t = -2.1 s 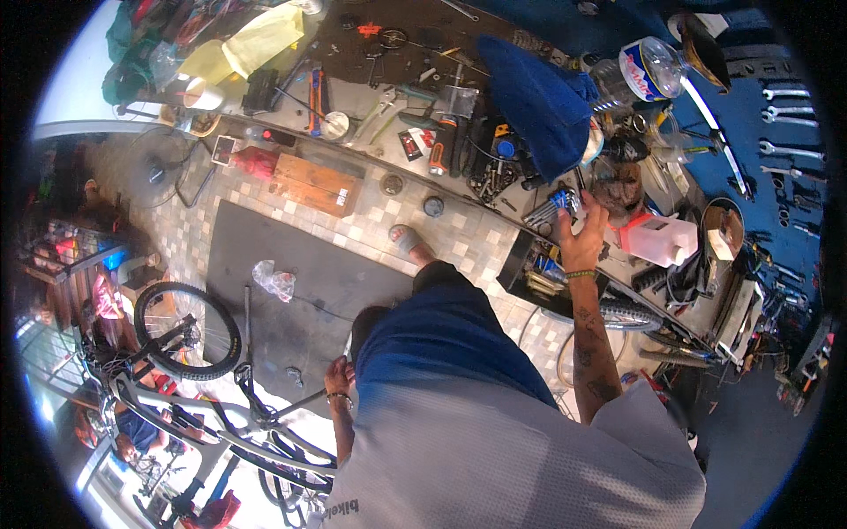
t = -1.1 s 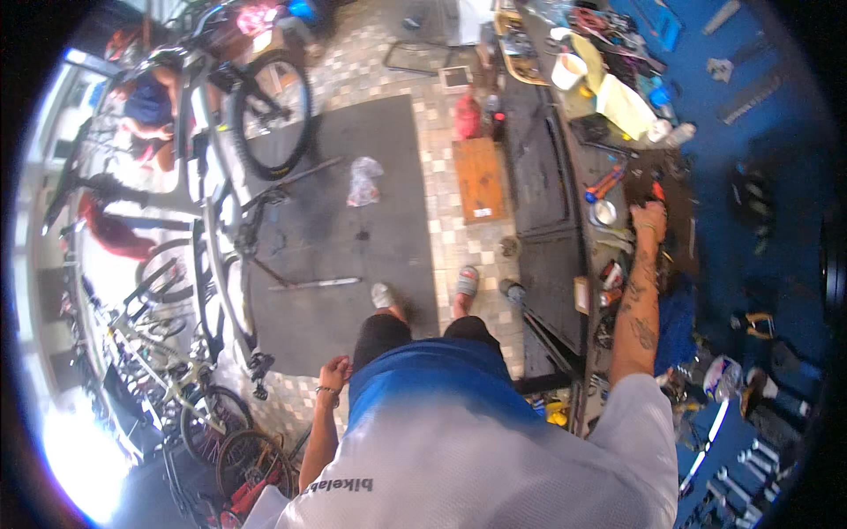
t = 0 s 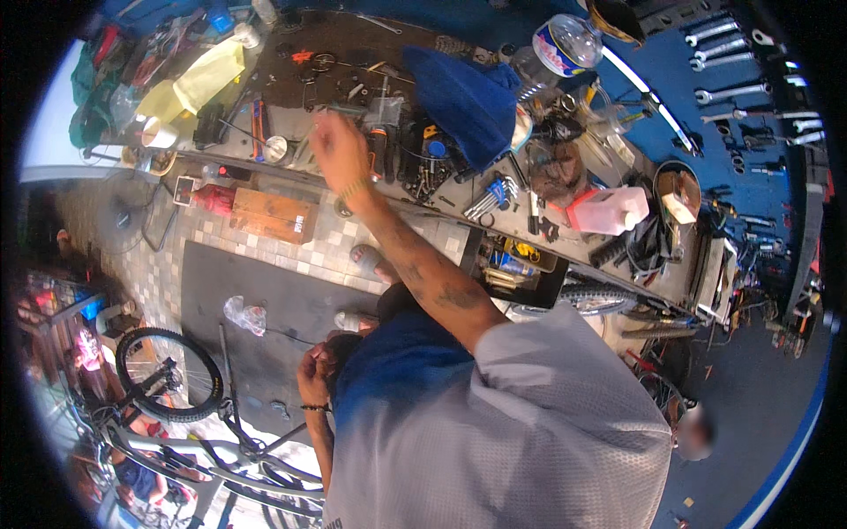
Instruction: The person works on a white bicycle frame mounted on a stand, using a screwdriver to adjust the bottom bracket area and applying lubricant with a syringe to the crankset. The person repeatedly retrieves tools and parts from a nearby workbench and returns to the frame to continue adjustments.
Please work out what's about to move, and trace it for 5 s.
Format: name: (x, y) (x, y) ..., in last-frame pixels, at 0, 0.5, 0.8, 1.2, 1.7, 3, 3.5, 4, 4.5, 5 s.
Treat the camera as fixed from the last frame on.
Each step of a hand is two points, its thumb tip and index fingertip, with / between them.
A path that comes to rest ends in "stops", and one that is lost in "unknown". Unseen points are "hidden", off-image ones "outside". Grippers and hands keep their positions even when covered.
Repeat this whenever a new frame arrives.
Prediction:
silver L-shaped hex key: hidden hidden hidden hidden (307, 95) (315, 517) (316, 517) (318, 515) (306, 521) (307, 517)
left hand: (322, 353)/(322, 345) (324, 358)/(317, 348) (330, 357)/(321, 352) (335, 369)/(326, 368) (341, 369)/(335, 368) (318, 524)/(316, 522) (318, 522)/(315, 520) (321, 518)/(321, 521) (313, 521)/(310, 518) (315, 515)/(313, 513)
right hand: (312, 142)/(317, 127) (385, 320)/(387, 303) (372, 287)/(377, 283) (310, 79)/(307, 72) (321, 84)/(320, 73) (315, 516)/(312, 512) (317, 515)/(315, 512) (320, 515)/(317, 512) (306, 524)/(302, 520) (306, 523)/(306, 519)

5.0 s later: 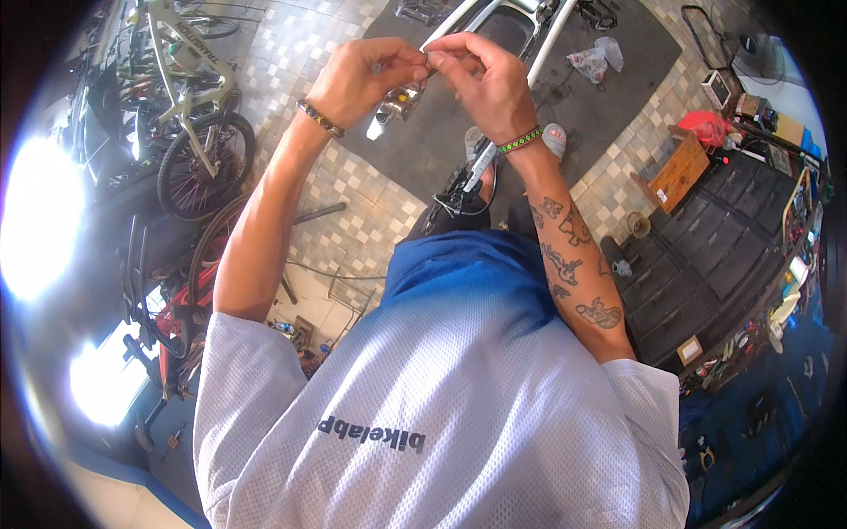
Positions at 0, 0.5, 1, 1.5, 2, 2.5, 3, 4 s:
silver L-shaped hex key: (427, 57) (424, 61) (434, 60) (433, 72) (448, 63) (449, 57) (447, 51) (442, 50)
left hand: (418, 73)/(415, 66) (420, 82)/(414, 70) (332, 103)/(335, 101) (335, 147)/(341, 145) (380, 163)/(388, 156) (444, 70)/(463, 64) (432, 58)/(450, 59) (430, 67)/(447, 66)
right hand: (432, 57)/(434, 57) (418, 61)/(428, 62) (449, 53)/(437, 50) (437, 54)/(426, 53) (447, 62)/(443, 42) (456, 58)/(452, 44) (456, 51)/(445, 41) (458, 42)/(440, 34)

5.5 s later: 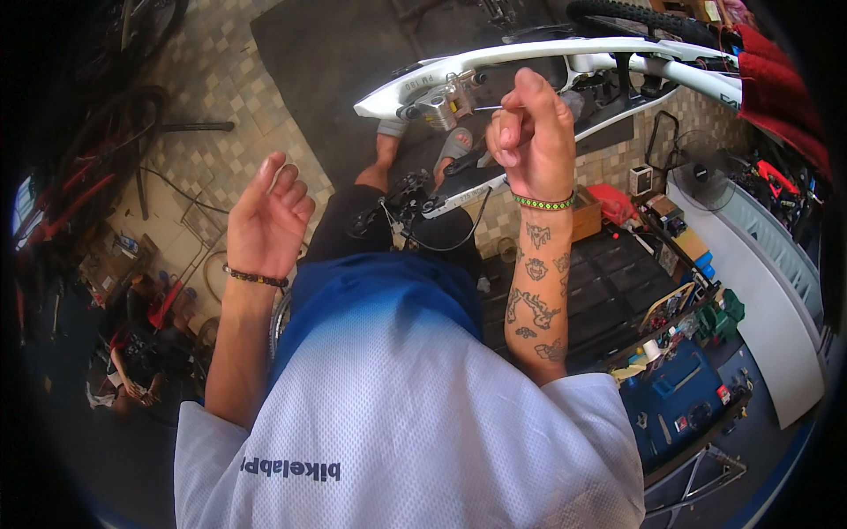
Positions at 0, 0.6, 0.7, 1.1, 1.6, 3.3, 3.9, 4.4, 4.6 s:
silver L-shaped hex key: (490, 108) (491, 109) (498, 108) (499, 108) (507, 103) hidden hidden hidden hidden
left hand: (264, 165)/(281, 153) (256, 144)/(274, 132) (256, 142)/(274, 131) (256, 136)/(273, 127) (257, 135)/(272, 126) (537, 318)/(544, 308) (517, 281)/(499, 238) (528, 254)/(523, 224) (536, 278)/(536, 265)
right hand: (536, 84)/(512, 100) (533, 87)/(511, 101) (536, 89)/(514, 100) (527, 103)/(523, 111) (549, 113)/(517, 96) (557, 364)/(555, 360) (567, 384)/(562, 385) (484, 358)/(462, 353) (460, 398)/(464, 395)

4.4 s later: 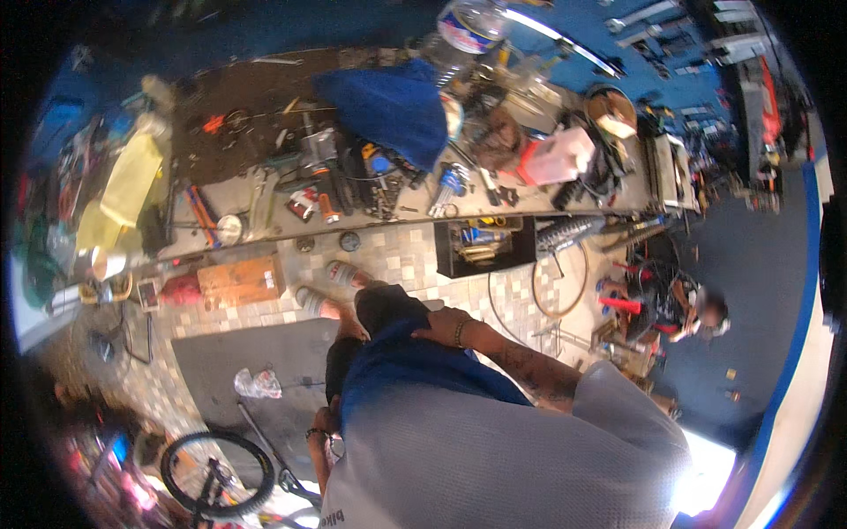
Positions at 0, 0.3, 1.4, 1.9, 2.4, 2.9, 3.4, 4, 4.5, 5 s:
white bottle cap: hidden hidden (502, 204) (468, 205) (478, 204) stops
small brass fitting: hidden hidden hidden hidden (299, 100) (382, 183) (406, 204) (306, 153) hidden hidden
left hand: (334, 396)/(335, 407) (325, 376)/(320, 372) (469, 196)/(464, 180) (280, 116)/(275, 111) (299, 117)/(290, 115) (398, 213)/(381, 207) (422, 230)/(405, 218) (306, 164)/(300, 166) (297, 138)/(293, 129) (293, 150)/(287, 144)
right hand: (411, 335)/(431, 323) (469, 273)/(460, 268) (502, 213)/(499, 186) (475, 221)/(475, 193) (482, 230)/(485, 207) (449, 212)/(443, 189) (460, 227)/(453, 208) (476, 230)/(471, 211) (489, 232)/(485, 214) (499, 227)/(494, 210)

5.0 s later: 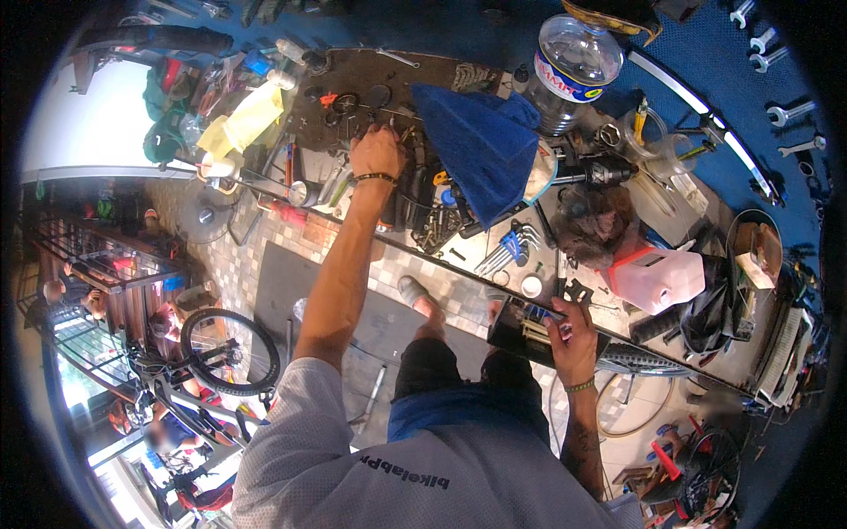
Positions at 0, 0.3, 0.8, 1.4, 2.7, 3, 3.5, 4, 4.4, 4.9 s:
plastic syringe: hidden hidden hidden hidden (549, 371) (549, 374) (536, 369) (436, 227) (453, 200) (354, 244)
blue cloth: (482, 145) (482, 145) (482, 145) (482, 145) (482, 145) (482, 145) (482, 145) (479, 143) (494, 205) (494, 205)
small brass fitting: hidden hidden hidden (585, 378) (580, 379) (576, 381) (567, 372) hidden hidden hidden
left hand: (395, 149)/(392, 141) (397, 143)/(390, 139) (469, 305)/(469, 295) (532, 337)/(527, 322) (530, 371)/(531, 371) (528, 372)/(530, 373) (518, 369)/(517, 364) (431, 251)/(440, 248) (436, 221)/(453, 219) (385, 247)/(382, 233)
right hand: (551, 322)/(557, 302) (553, 325)/(560, 304) (562, 377)/(568, 365) (584, 386)/(592, 376) (591, 386)/(597, 381) (588, 386)/(591, 382) (573, 374)/(574, 366) (512, 173)/(532, 176) (481, 181)/(489, 162) (674, 300)/(704, 265)

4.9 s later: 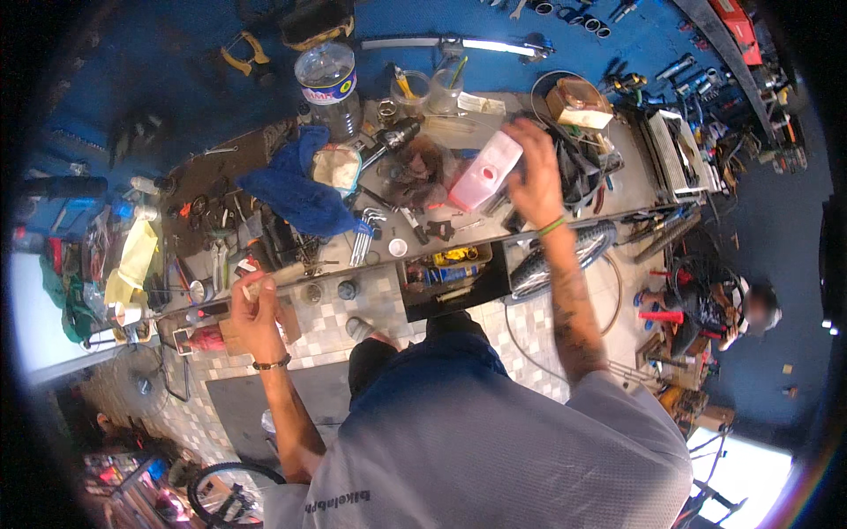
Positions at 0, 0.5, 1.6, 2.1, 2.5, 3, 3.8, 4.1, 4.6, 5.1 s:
translucent pink fluid bottle: (486, 172) (463, 189) (449, 221) (463, 214) stops
plastic syringe: (249, 290) (424, 213) (424, 260) (416, 272) (412, 283) (407, 283) (405, 278) (401, 282) (402, 284) (419, 267)
left hand: (270, 279)/(264, 272) (419, 212)/(397, 205) (428, 268)/(411, 260) (413, 289)/(396, 286) (406, 296)/(397, 292) (400, 292)/(393, 290) (395, 305)/(399, 292) (386, 313)/(392, 302) (386, 315)/(390, 304) (408, 296)/(411, 281)
right hand: (505, 174)/(501, 132) (488, 201)/(475, 156) (464, 225)/(437, 200) (434, 279)/(423, 296) (416, 273)/(407, 283) (410, 274)/(403, 278) (409, 274)/(401, 271) (416, 276)/(403, 263) (423, 287)/(403, 264) (418, 273)/(407, 268)

